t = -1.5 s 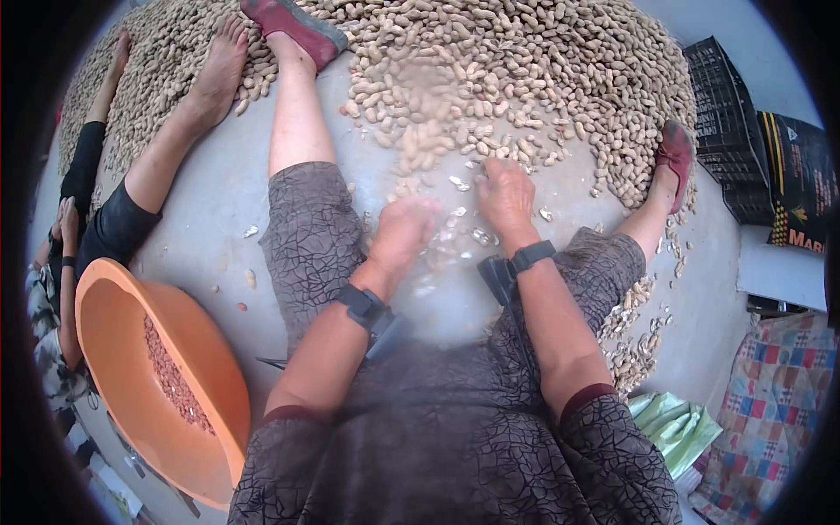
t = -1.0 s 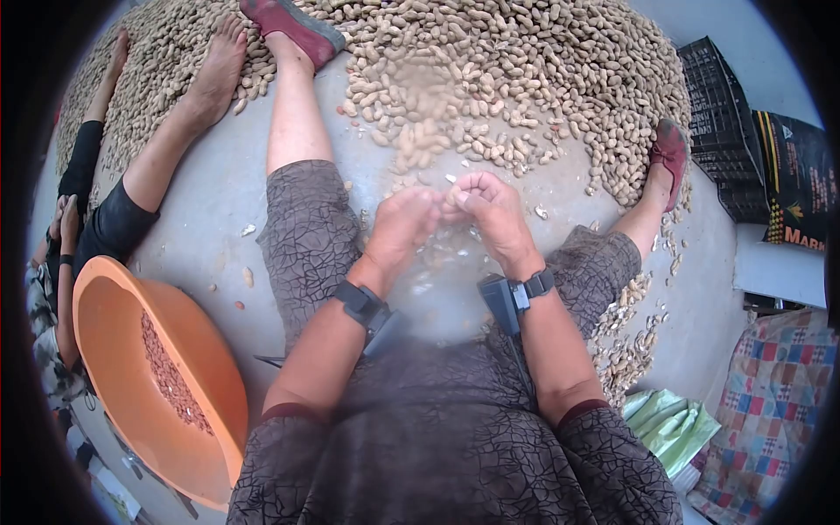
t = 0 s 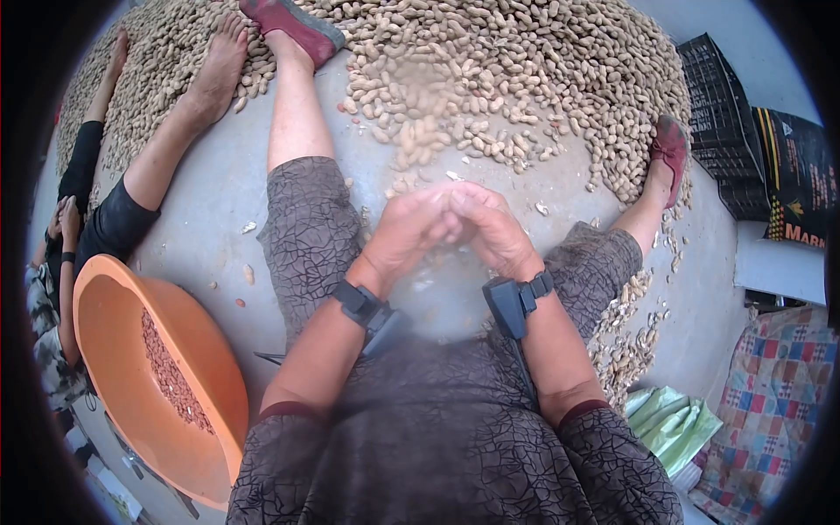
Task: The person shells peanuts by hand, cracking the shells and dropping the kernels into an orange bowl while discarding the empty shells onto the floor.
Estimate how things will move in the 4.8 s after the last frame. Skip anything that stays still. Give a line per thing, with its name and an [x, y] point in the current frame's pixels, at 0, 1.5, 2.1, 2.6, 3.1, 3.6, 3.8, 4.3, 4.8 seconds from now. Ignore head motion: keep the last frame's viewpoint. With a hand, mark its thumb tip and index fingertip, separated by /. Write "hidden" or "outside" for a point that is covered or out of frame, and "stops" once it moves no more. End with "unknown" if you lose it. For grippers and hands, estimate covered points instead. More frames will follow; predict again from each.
left hand: [447, 198]/[467, 190] [456, 218]/[468, 218] [454, 209]/[472, 200] [444, 224]/[469, 217] [442, 200]/[459, 198] [450, 207]/[458, 204] [446, 210]/[452, 206] [451, 215]/[447, 218] [435, 194]/[448, 194]
right hand: [455, 194]/[432, 195] [449, 208]/[439, 205] [448, 208]/[432, 205] [450, 209]/[440, 213] [456, 196]/[444, 196] [466, 208]/[457, 213] [464, 211]/[455, 216] [456, 215]/[453, 222] [458, 205]/[451, 210]

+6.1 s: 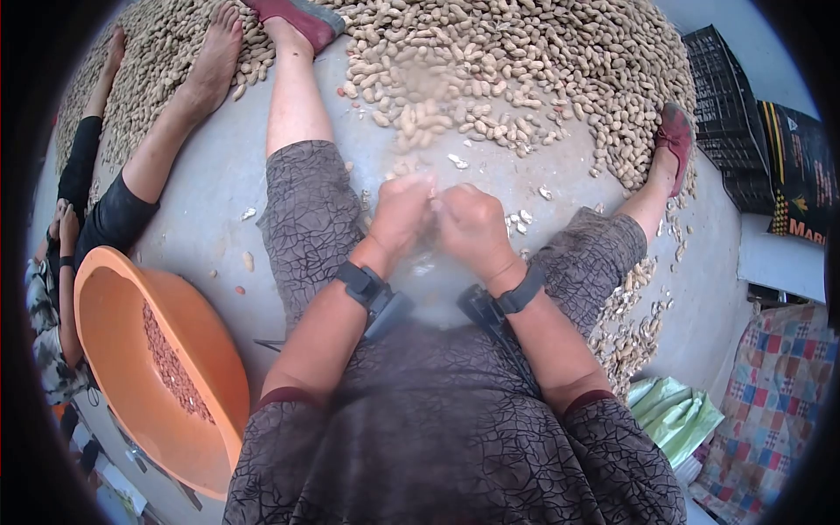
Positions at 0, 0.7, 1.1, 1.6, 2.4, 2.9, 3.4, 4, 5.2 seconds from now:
peanut in shell: [432, 197] [452, 200] [456, 200] [457, 196] hidden hidden hidden hidden hidden
left hand: [429, 172]/[436, 188] [453, 192]/[463, 188] [452, 193]/[464, 184] [447, 200]/[454, 199] [432, 185]/[443, 189] [435, 179]/[444, 187] [436, 183]/[444, 192] [449, 190]/[460, 182] [461, 208]/[476, 208]
right hand: [442, 205]/[444, 205] [460, 191]/[458, 202] [463, 189]/[460, 198] [457, 197]/[463, 203] [540, 125]/[555, 127] [486, 163]/[485, 153] [499, 182]/[504, 174] [485, 181]/[480, 183] [453, 203]/[439, 196]

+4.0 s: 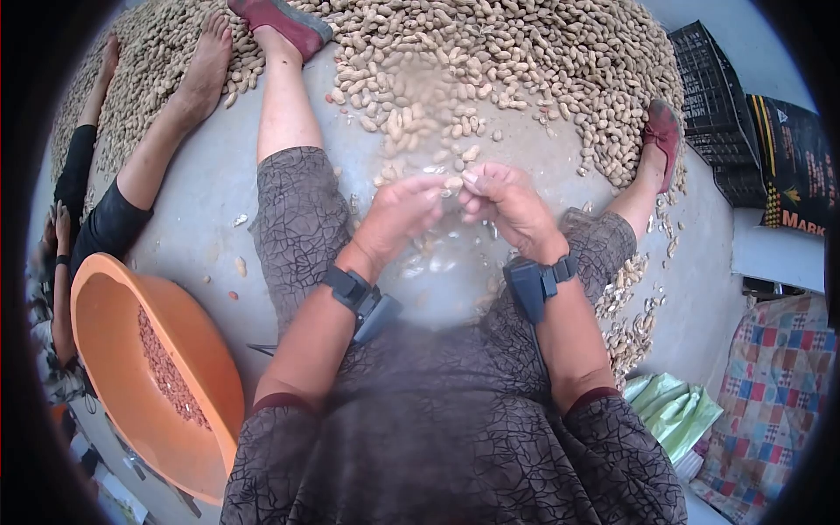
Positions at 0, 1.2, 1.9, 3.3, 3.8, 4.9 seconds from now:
peanut in shell: [454, 182] hidden hidden hidden hidden [433, 197]
left hand: [434, 192]/[445, 184] [446, 208]/[461, 209] [441, 216]/[458, 218] [424, 179]/[442, 181] [430, 187]/[436, 188] [425, 192]/[428, 198]
right hand: [469, 182]/[464, 184] [436, 203]/[424, 197] [437, 198]/[422, 196] [430, 199]/[428, 199] [432, 204]/[440, 207] [435, 209]/[435, 215]

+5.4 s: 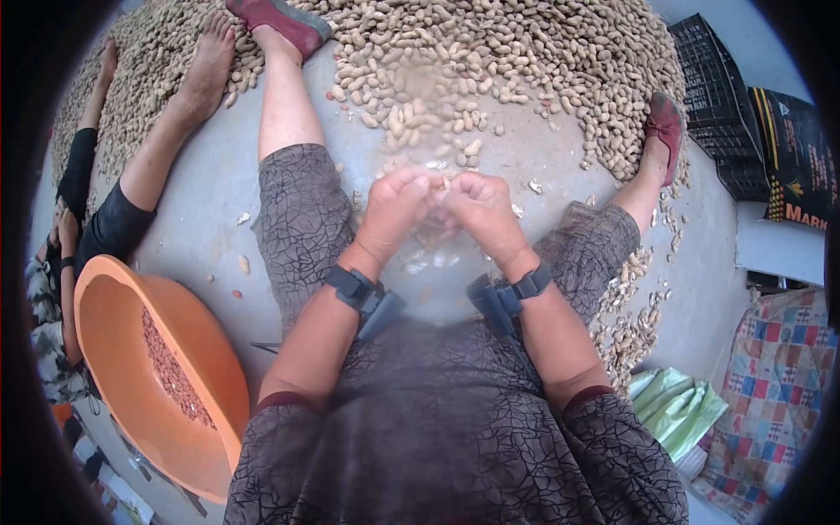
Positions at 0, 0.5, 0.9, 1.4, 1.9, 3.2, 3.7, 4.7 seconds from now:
peanut in shell: [442, 184] [439, 190] [441, 194] [442, 199] [437, 201] [442, 193] hidden hidden
left hand: [428, 185]/[437, 179] [415, 176]/[429, 178] [425, 176]/[438, 178] [439, 201]/[438, 207] [439, 195]/[436, 207] [439, 195]/[439, 198] [443, 204]/[438, 212] [428, 184]/[431, 200]
right hand: [438, 194]/[442, 205] [442, 199]/[447, 208] [442, 205]/[448, 203] [440, 212]/[445, 212] [438, 212]/[443, 213] [451, 192]/[445, 190] [454, 203]/[450, 206] [440, 190]/[443, 194]

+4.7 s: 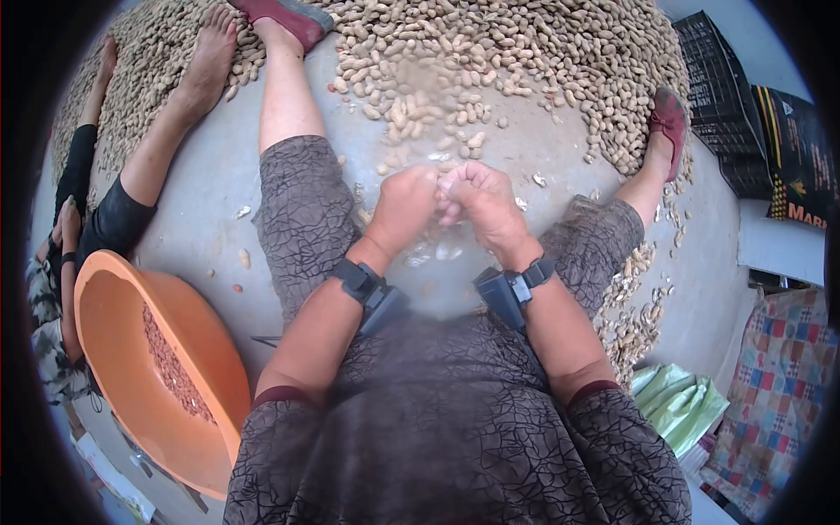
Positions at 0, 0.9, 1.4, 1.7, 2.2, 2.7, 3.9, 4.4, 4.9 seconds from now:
peanut in shell: hidden hidden [448, 158] [439, 178] [440, 181] [444, 183] hidden hidden hidden
left hand: [431, 175]/[434, 192] [455, 216]/[451, 230] [420, 169]/[432, 182] [431, 175]/[438, 176] [436, 171]/[451, 176] [448, 186]/[465, 177] [441, 184]/[459, 176] [430, 177]/[446, 166] [422, 177]/[439, 174]
right hand: [443, 182]/[446, 186] [477, 173]/[480, 167] [447, 169]/[459, 169] [440, 185]/[457, 181] [435, 187]/[436, 177] [437, 187]/[421, 182] [438, 180]/[424, 188] [436, 175]/[437, 188] [438, 176]/[433, 183]

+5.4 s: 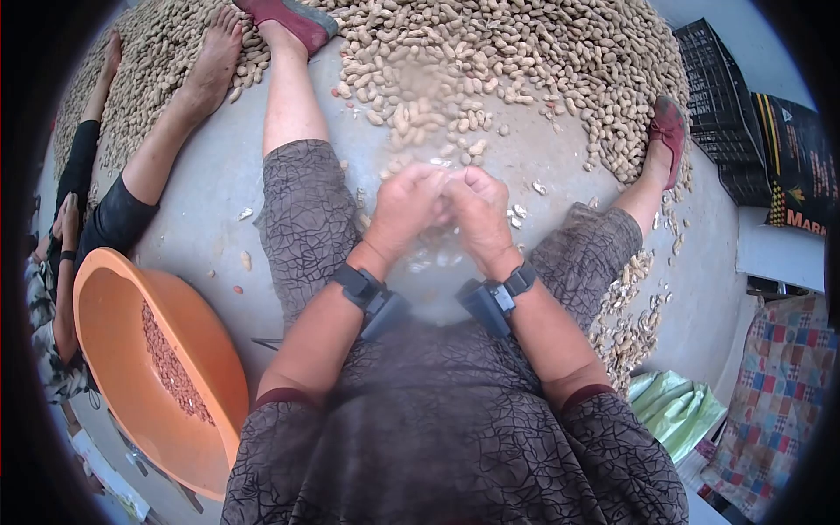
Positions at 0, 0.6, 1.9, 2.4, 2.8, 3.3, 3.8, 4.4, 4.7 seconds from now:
peanut in shell: hidden hidden [475, 173] [476, 166] [453, 181] [447, 181] [453, 195] hidden hidden
left hand: [436, 173]/[446, 171] [426, 169]/[445, 173] [426, 181]/[435, 190] [429, 176]/[439, 179] [438, 181]/[448, 179] [435, 184]/[446, 176] [445, 194]/[455, 191] [443, 232]/[449, 234] [435, 222]/[438, 224]
right hand: [447, 179]/[443, 187] [458, 177]/[454, 183] [489, 201]/[492, 202] [475, 174]/[476, 168] [456, 182]/[454, 177] [453, 182]/[451, 179] [460, 195]/[457, 196] [455, 231]/[457, 232] [451, 218]/[451, 221]

